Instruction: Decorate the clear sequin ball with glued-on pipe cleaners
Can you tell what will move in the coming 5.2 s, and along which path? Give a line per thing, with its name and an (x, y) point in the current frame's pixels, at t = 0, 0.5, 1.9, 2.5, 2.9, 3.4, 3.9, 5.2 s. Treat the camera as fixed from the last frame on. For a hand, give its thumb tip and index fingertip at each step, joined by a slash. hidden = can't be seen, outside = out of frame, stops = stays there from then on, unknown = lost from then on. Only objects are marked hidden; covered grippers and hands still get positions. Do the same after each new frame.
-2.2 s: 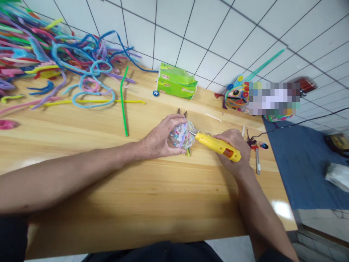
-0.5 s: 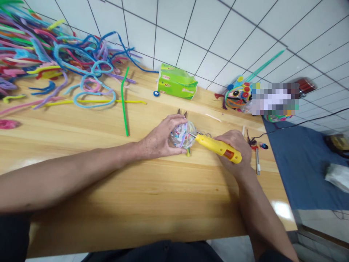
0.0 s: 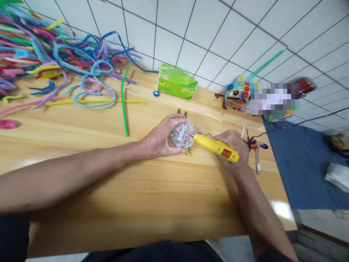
yellow hot glue gun: (216, 148) (216, 149) (225, 109) (225, 113) stops
left hand: (185, 153)/(190, 122) (185, 153)/(190, 122) (183, 152)/(188, 123) (184, 156)/(188, 121) (180, 136)/(181, 110) (148, 116)/(153, 119) outside unknown
right hand: (211, 145)/(209, 142) (210, 147)/(209, 142) (219, 114)/(221, 115) (212, 133)/(220, 121) (198, 146)/(201, 133) (202, 143)/(202, 133) (204, 140)/(205, 132) (202, 137)/(202, 132)

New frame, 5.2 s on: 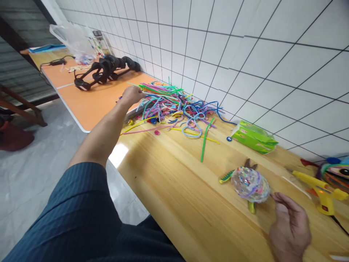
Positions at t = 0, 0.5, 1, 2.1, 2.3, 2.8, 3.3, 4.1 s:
bunch of multicolored pipe cleaners: (166, 99) (166, 99) (167, 99) (171, 100) (172, 99) (181, 70) (179, 91) (172, 100)

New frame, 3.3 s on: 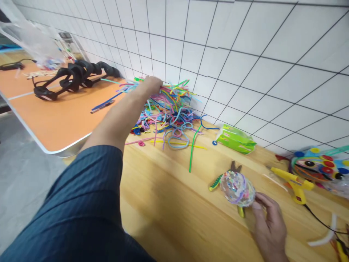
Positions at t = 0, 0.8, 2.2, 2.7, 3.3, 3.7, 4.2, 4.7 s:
dark blue pipe cleaner: (201, 122) (203, 121) (254, 130) (320, 195) outside outside outside outside
bunch of multicolored pipe cleaners: (162, 97) (157, 106) stops
left hand: (163, 88)/(161, 83) (195, 113)/(194, 115) (187, 129)/(190, 122) (184, 121)/(185, 117) (243, 227)/(231, 218) (227, 244)/(212, 232) (221, 228)/(200, 228) (230, 240)/(208, 238)
right hand: (252, 202)/(253, 194) (265, 203)/(261, 195) (243, 133)/(244, 137) (311, 193)/(305, 191) (294, 250)/(292, 249) outside outside outside

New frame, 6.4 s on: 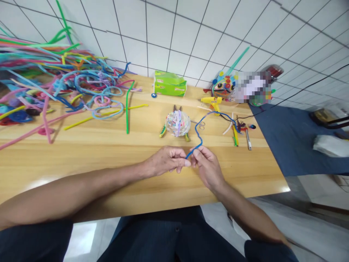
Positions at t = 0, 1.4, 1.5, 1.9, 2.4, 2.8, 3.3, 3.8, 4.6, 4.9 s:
dark blue pipe cleaner: (198, 126) (194, 119) (203, 117) (204, 89) (185, 86) (184, 85) (185, 87) (186, 87) (190, 92) (189, 92)
left hand: (193, 163)/(183, 166) (177, 154)/(178, 159) (179, 153)/(179, 158) (183, 136)/(180, 116) (183, 133)/(180, 114) (182, 133)/(180, 115) (182, 133)/(180, 115) (182, 133)/(180, 115) (180, 128)/(178, 117) (179, 129)/(179, 118)
right hand: (194, 150)/(191, 153) (191, 149)/(189, 153) (190, 149)/(189, 153) (193, 123)/(196, 125) (182, 119)/(185, 121) (181, 117)/(183, 120) (180, 118)/(184, 121) (179, 119)/(184, 121) (180, 122)/(179, 117) (180, 122)/(179, 117)

